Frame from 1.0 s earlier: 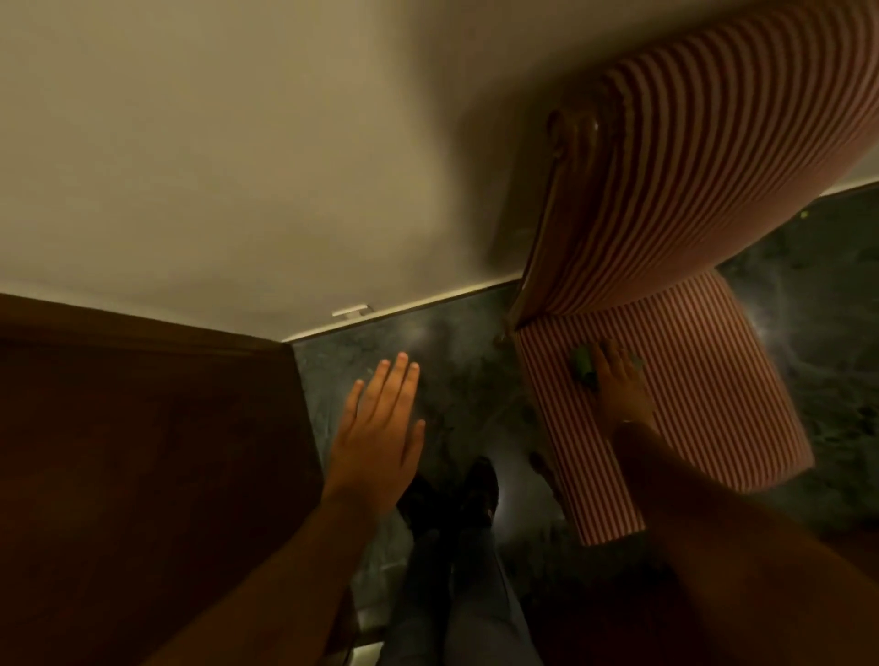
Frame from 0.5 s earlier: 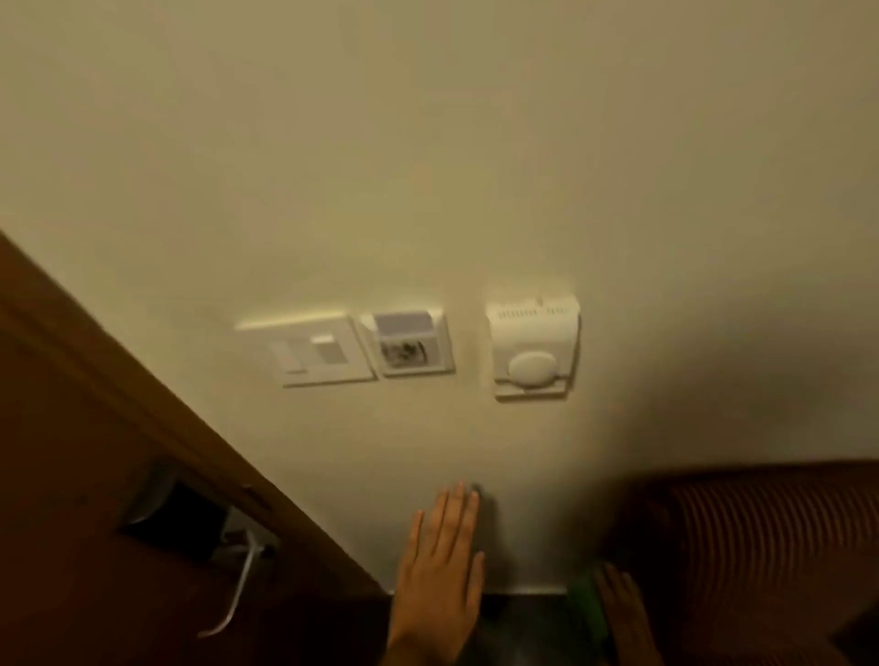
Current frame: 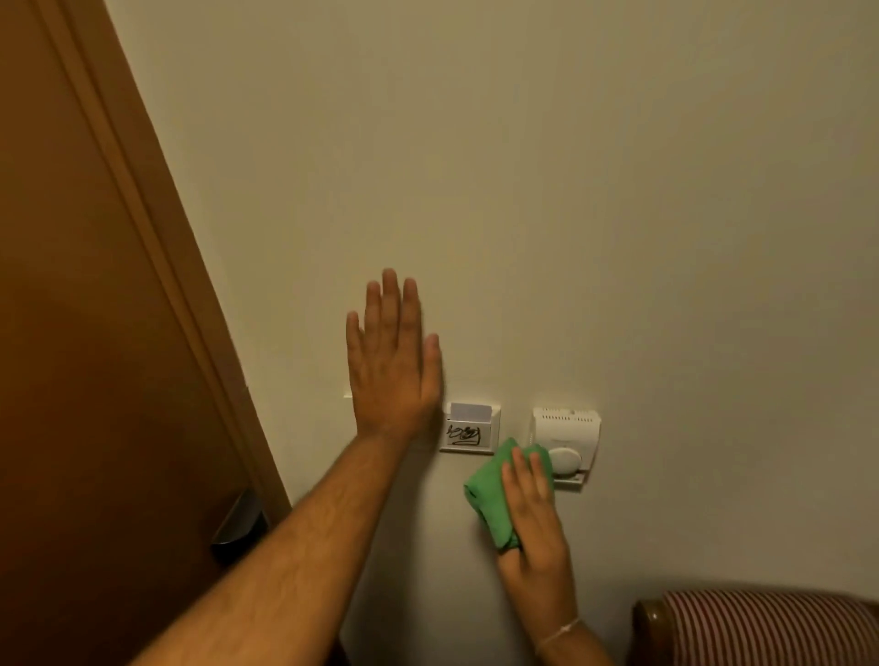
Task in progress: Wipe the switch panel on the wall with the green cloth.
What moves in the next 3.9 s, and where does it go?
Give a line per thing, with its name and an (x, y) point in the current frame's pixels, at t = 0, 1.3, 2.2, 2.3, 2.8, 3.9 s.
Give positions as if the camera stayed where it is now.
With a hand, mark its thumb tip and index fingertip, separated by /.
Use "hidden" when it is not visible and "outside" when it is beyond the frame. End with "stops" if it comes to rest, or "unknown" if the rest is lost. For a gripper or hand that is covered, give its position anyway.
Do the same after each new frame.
green cloth: (505, 488) (472, 468) (448, 467) (472, 472) (485, 456) (471, 454)
left hand: (424, 334)/(395, 276) (408, 317)/(390, 271) (408, 316)/(390, 272) (409, 316)/(391, 269) (406, 315)/(387, 271) (408, 308)/(387, 260)
right hand: (518, 527)/(509, 454) (476, 491)/(468, 451) (448, 494)/(447, 447) (472, 496)/(469, 452) (482, 479)/(481, 440) (459, 464)/(451, 436)

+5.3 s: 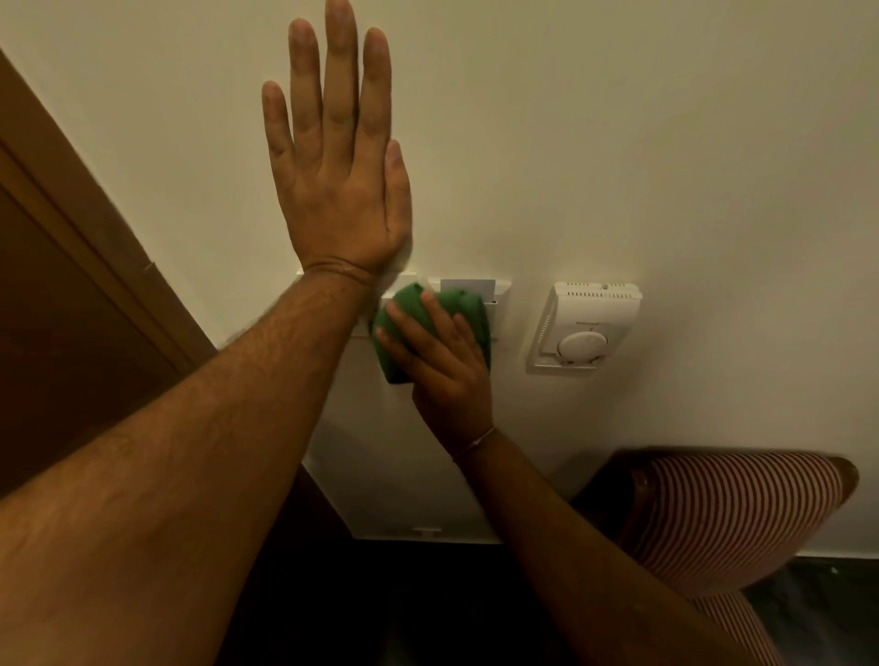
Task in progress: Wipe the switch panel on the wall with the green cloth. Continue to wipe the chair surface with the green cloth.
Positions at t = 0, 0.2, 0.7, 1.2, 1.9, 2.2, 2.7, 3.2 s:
green cloth: (430, 331) (451, 337) (476, 325) (486, 341) (759, 483) (680, 630) (656, 661) (665, 659)
left hand: (376, 135)/(337, 36) (377, 134)/(338, 39) (376, 134)/(330, 36) (379, 140)/(344, 17) (592, 553)/(611, 482) (555, 644)/(570, 571) (525, 648)/(553, 590) (584, 645)/(588, 589)
right hand: (425, 338)/(394, 317) (449, 347)/(421, 321) (471, 334)/(445, 309) (482, 360)/(458, 324) (739, 512)/(752, 464) (664, 659)/(662, 616) outside/(655, 639) (639, 648)/(673, 626)

